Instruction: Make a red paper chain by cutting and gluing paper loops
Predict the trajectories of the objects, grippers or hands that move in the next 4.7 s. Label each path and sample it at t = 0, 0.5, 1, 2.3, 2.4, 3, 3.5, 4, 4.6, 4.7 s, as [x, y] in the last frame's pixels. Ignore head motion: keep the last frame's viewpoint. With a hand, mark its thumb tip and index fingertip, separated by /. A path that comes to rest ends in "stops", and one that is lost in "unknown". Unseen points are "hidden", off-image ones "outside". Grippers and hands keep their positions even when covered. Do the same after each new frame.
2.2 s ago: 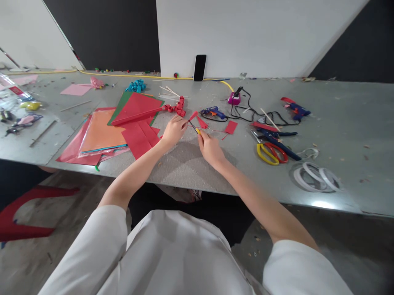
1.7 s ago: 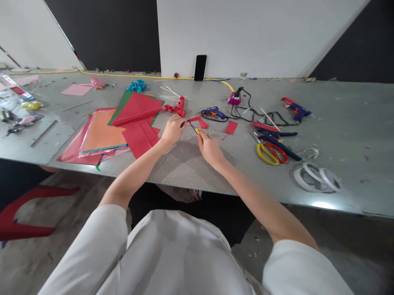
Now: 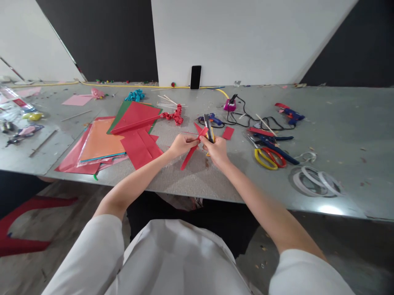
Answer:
yellow utility knife: [210, 133] [243, 130] [236, 138] stops
red paper strip: [193, 148] [190, 147] [199, 143] [211, 128] [212, 129] [206, 134] [204, 136] [192, 139] [185, 132] [185, 132]
blue hot glue gun: [212, 120] [212, 120] [212, 120] [212, 120] [212, 120] [212, 120] [212, 120] [212, 120] [218, 111] [221, 109]
left hand: [200, 141]/[199, 146] [194, 131]/[194, 136] [191, 128]/[189, 131] [196, 131]/[191, 134] [197, 133]/[192, 136] [203, 137]/[201, 146] [202, 142]/[201, 146] [193, 139]/[189, 144] [188, 131]/[186, 134] [188, 131]/[186, 133]
right hand: [199, 135]/[209, 144] [234, 132]/[241, 135] [200, 135]/[199, 139] [217, 127]/[217, 130] [219, 127]/[218, 129] [207, 133]/[205, 134] [204, 135]/[202, 141] [199, 124]/[202, 131] [215, 117]/[223, 114] [218, 117]/[226, 114]

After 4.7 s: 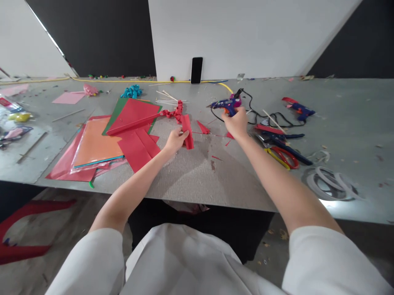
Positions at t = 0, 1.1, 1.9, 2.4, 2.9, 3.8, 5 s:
red paper strip: [187, 132] [204, 132] [200, 129] [198, 129] [199, 129] [199, 128] [195, 122]
blue hot glue gun: [226, 105] [240, 113] [216, 123] [213, 123] [212, 123] [213, 123] [220, 119]
left hand: [191, 131]/[189, 133] [193, 133]/[193, 136] [189, 131]/[194, 132] [189, 128]/[194, 133] [190, 127]/[195, 133] [189, 126]/[193, 132] [186, 122]/[190, 130]
right hand: [223, 114]/[231, 110] [215, 125]/[227, 127] [206, 131]/[214, 132] [207, 133]/[213, 132] [207, 133]/[212, 130] [210, 133]/[212, 129] [217, 129]/[219, 127]

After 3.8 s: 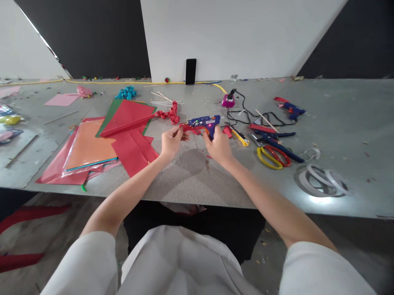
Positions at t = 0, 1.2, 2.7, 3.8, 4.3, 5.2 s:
red paper strip: [193, 128] [188, 122] [189, 117] [193, 129] [193, 129] [190, 121]
blue hot glue gun: [206, 123] [213, 119] [226, 113] [207, 122] [207, 121] [227, 114]
left hand: [183, 127]/[187, 133] [180, 123]/[184, 131] [176, 121]/[180, 128] [183, 128]/[186, 133] [183, 128]/[187, 133] [177, 123]/[181, 130]
right hand: [204, 133]/[206, 129] [211, 129]/[213, 127] [224, 124]/[225, 123] [205, 131]/[209, 128] [207, 131]/[209, 128] [224, 124]/[228, 123]

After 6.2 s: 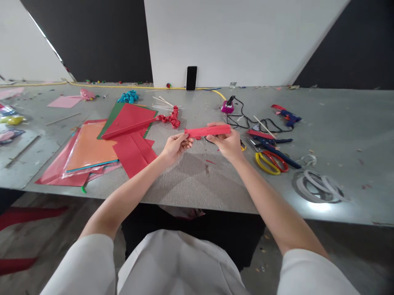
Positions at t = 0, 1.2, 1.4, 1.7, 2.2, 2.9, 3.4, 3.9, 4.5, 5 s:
red paper strip: [207, 131] [203, 134] [203, 135] [204, 136] [203, 136] [202, 137] [198, 140] [198, 140] [203, 136] [207, 132]
left hand: [190, 133]/[190, 139] [198, 141]/[197, 141] [197, 141]/[197, 141] [198, 141]/[197, 142] [197, 143]/[196, 143] [198, 141]/[198, 143] [198, 141]/[197, 144] [197, 141]/[197, 143] [198, 142]/[196, 147] [198, 141]/[195, 148]
right hand: [205, 136]/[208, 129] [214, 130]/[209, 130] [212, 130]/[210, 131] [212, 130]/[210, 132] [210, 130]/[208, 132] [204, 135]/[203, 137] [200, 137]/[201, 142] [204, 133]/[203, 139] [201, 135]/[204, 143] [200, 135]/[203, 142]

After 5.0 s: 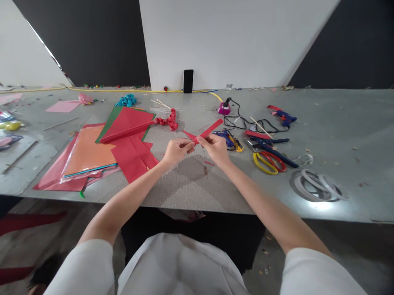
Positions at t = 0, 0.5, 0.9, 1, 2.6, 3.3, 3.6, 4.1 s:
red paper strip: [205, 134] [206, 134] [204, 134] [205, 134] [204, 135] [207, 138] [196, 140] [189, 141]
left hand: [196, 143]/[194, 150] [197, 143]/[194, 151] [196, 143]/[193, 151] [197, 143]/[193, 151] [195, 145]/[192, 152] [195, 145]/[193, 152] [186, 137]/[184, 142] [195, 142]/[190, 148]
right hand: [198, 137]/[200, 144] [206, 131]/[207, 139] [204, 131]/[206, 140] [208, 129]/[209, 137] [199, 136]/[202, 143] [205, 135]/[207, 137] [201, 141]/[203, 142] [192, 144]/[194, 146]

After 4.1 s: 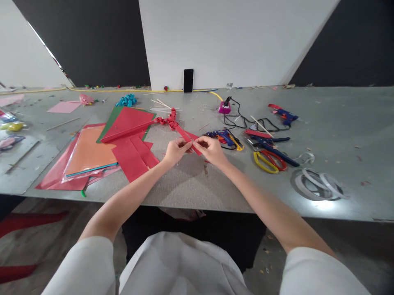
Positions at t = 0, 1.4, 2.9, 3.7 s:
red paper strip: [189, 140] [190, 144] [195, 147] [189, 147]
left hand: [195, 142]/[191, 147] [194, 146]/[190, 152] [194, 139]/[190, 146] [185, 134]/[184, 141]
right hand: [192, 143]/[194, 146] [209, 135]/[213, 141] [195, 141]/[200, 152] [185, 144]/[188, 155]

